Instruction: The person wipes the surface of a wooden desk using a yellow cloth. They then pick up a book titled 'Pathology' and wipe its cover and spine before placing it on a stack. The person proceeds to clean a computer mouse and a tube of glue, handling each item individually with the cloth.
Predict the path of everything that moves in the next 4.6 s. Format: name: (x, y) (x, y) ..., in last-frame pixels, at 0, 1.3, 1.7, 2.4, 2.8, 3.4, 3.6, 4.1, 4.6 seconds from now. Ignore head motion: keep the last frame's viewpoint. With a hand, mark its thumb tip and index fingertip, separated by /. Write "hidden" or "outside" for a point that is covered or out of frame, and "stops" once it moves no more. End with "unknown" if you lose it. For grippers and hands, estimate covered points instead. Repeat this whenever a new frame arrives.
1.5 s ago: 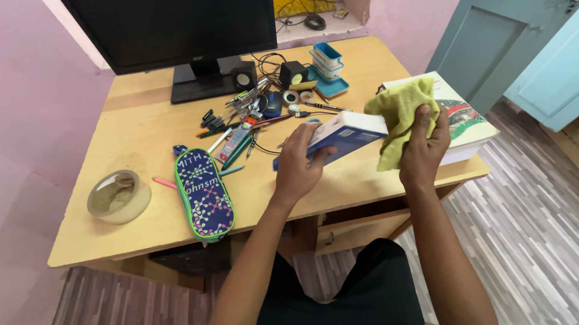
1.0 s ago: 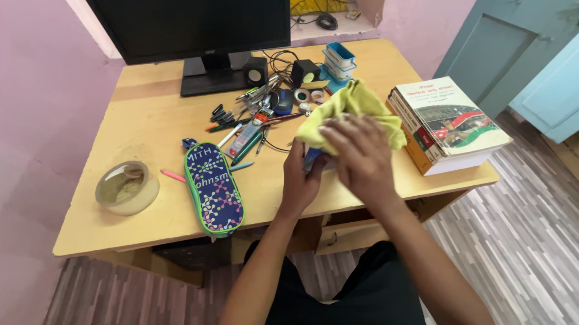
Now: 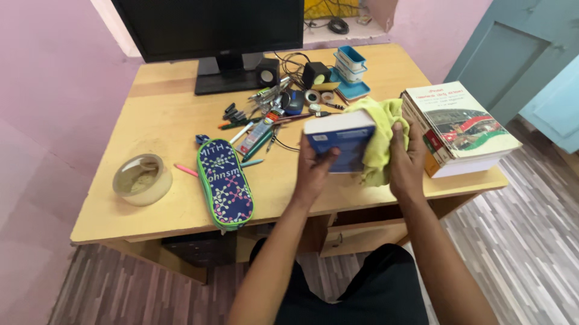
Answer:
yellow cloth: (382, 135) (351, 152) (368, 150) (358, 169) (396, 164) (392, 157) (352, 161) (393, 156) (396, 153)
blue Pathology book: (340, 142) (309, 174) (336, 166) (344, 162) (339, 170) (338, 170) (342, 164) (342, 168) (349, 173)
left hand: (338, 148)/(322, 125) (312, 172)/(308, 148) (307, 176)/(314, 156) (293, 159)/(293, 152) (301, 167)/(296, 151) (300, 167)/(297, 153) (300, 168)/(297, 152) (326, 164)/(311, 151) (356, 187)/(332, 154)
right hand: (398, 122)/(390, 115) (308, 148)/(318, 141) (368, 141)/(378, 136) (311, 172)/(322, 154) (362, 151)/(367, 138) (359, 146)/(365, 136) (317, 166)/(320, 148) (371, 165)/(376, 145) (378, 164)/(382, 143)

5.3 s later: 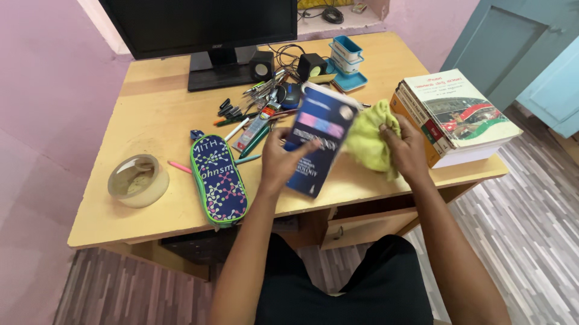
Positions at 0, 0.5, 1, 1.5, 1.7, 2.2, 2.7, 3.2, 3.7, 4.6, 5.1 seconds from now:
yellow cloth: (371, 140) (373, 158) (353, 145) (353, 145) (353, 145) (353, 145) (353, 145) (353, 145) (353, 145) (340, 148) (348, 123)
blue Pathology book: (318, 140) (324, 120) (371, 123) (368, 128) (367, 133) (438, 90) (457, 98) (456, 103) stops
left hand: (319, 143)/(295, 134) (315, 117)/(304, 123) (369, 127)/(353, 116) (360, 134)/(350, 119) (361, 137)/(351, 124) (458, 132)/(433, 80) (475, 130)/(461, 108) (465, 146)/(434, 106) (459, 146)/(435, 107) (316, 132)/(314, 129) (293, 150)/(289, 147)
right hand: (381, 126)/(381, 116) (388, 121)/(363, 121) (406, 132)/(398, 124) (396, 136)/(392, 131) (393, 138)/(388, 133) (482, 94)/(468, 90) (497, 96)/(490, 93) (496, 101)/(497, 95) (493, 103)/(488, 93) (341, 158)/(353, 123) (361, 131)/(358, 110)

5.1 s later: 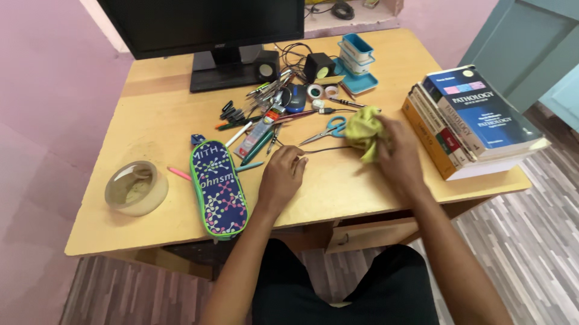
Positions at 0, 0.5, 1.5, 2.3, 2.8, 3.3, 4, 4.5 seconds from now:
yellow cloth: (365, 132) (343, 143) (377, 129) stops
blue and black wired mouse: (296, 97) (296, 97) (293, 97) hidden hidden (315, 153) (317, 144) (324, 140)
clear glue tube pack with red top: (258, 133) (249, 135) (233, 152) (237, 152) (234, 160) (235, 170) (245, 170) (245, 170)
blue-handled scissors: (329, 130) (312, 140) hidden (313, 145) (316, 154) (328, 164) (336, 165) (336, 165)
navy patterned pencil case with green trim: (219, 189) (205, 182) stops
pile of pens and stationery: (270, 96) (270, 96) (266, 100) (272, 108) (273, 117) (282, 132) (281, 133) (269, 123)
yellow sticky note pad: (329, 80) (329, 80) (329, 80) (329, 80) (331, 84) (329, 81) (337, 94) (337, 94)
left hand: (306, 160)/(302, 157) (281, 159)/(278, 154) (276, 123)/(260, 109) (275, 110)/(256, 98) (278, 119)/(258, 108) (290, 129)/(266, 123) (291, 129)/(263, 116) (328, 152)/(317, 132)
right hand: (378, 141)/(376, 118) (353, 154)/(350, 136) (274, 115)/(279, 90) (280, 107)/(279, 90) (282, 113)/(282, 99) (294, 119)/(298, 105) (323, 111)/(324, 98) (370, 142)/(391, 116)

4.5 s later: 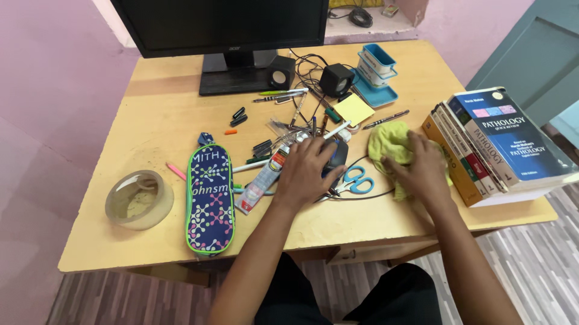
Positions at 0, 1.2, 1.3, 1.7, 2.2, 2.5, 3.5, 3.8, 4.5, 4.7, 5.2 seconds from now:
yellow cloth: (396, 149) (356, 135) (343, 148) (351, 132) (341, 144) (356, 138) (426, 160) (451, 181) stops
blue and black wired mouse: (336, 153) (332, 152) (325, 160) (325, 145) (310, 142) (313, 137) (322, 127) (337, 140) (399, 101) (411, 96) (439, 62)
white pen with blue tip: (337, 131) (337, 131) (337, 131) (337, 131) (337, 131) (337, 131) (337, 131) (337, 131) (316, 132) (319, 127) (327, 144)
left hand: (344, 170)/(332, 147) (348, 166)/(329, 139) (345, 171)/(329, 142) (341, 157)/(324, 132) (327, 148)/(318, 132) (316, 138)/(314, 133) (320, 140)/(312, 130) (338, 156)/(328, 138) (325, 160)/(321, 145) (308, 154)/(311, 147) (324, 151)/(316, 149)
right hand: (385, 158)/(408, 131) (359, 140)/(346, 121) (350, 153)/(335, 137) (354, 142)/(344, 125) (346, 157)/(335, 138) (350, 145)/(346, 127) (428, 128)/(417, 113) (353, 157)/(363, 107) (398, 112)/(408, 81) (409, 105)/(420, 77) (424, 75)/(442, 51)

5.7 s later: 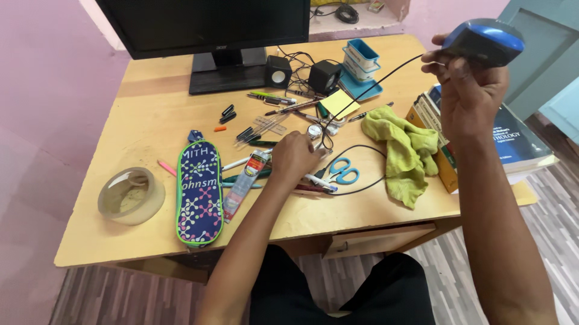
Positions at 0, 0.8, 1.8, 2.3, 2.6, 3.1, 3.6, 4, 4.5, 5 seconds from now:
blue and black wired mouse: (483, 43) (357, 135) (246, 97) (162, 113) (144, 120) (121, 122) (117, 139) (121, 143) (126, 146) (136, 156)
left hand: (323, 154)/(308, 155) (295, 90)/(302, 95) (202, 72)/(208, 74) (119, 106)/(123, 94) (119, 107)/(131, 109) (131, 130)/(123, 119) (129, 143)/(113, 133) (135, 148)/(118, 137) (141, 154)/(121, 141) (126, 133)/(108, 134)
right hand: (458, 58)/(456, 42) (359, 141)/(361, 117) (248, 95)/(254, 71) (174, 108)/(169, 88) (165, 115)/(151, 97) (171, 131)/(154, 92) (222, 122)/(226, 112) (205, 93)/(203, 94) (170, 121)/(152, 110) (200, 115)/(183, 88)

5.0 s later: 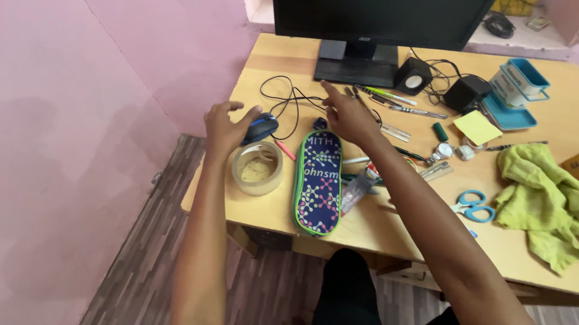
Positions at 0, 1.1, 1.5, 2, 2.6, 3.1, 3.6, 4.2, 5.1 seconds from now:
clear glue tube pack with red top: (359, 186) (415, 196) (441, 163) (440, 153) (459, 149) (475, 152) (484, 152) (502, 153) (468, 153)
left hand: (260, 110)/(241, 106) (407, 190)/(396, 164) (427, 156)/(412, 139) (390, 116)/(389, 100) (413, 141)/(407, 125) (417, 145)/(415, 142) (415, 145)/(413, 141) (403, 137)/(401, 136) (389, 136)/(393, 127)
right hand: (330, 110)/(324, 80) (464, 203)/(460, 183) (474, 182)/(471, 171) (431, 176)/(426, 148) (467, 154)/(469, 142) (474, 151)/(482, 138) (501, 143)/(497, 140) (520, 142)/(527, 140) (495, 145)/(509, 138)

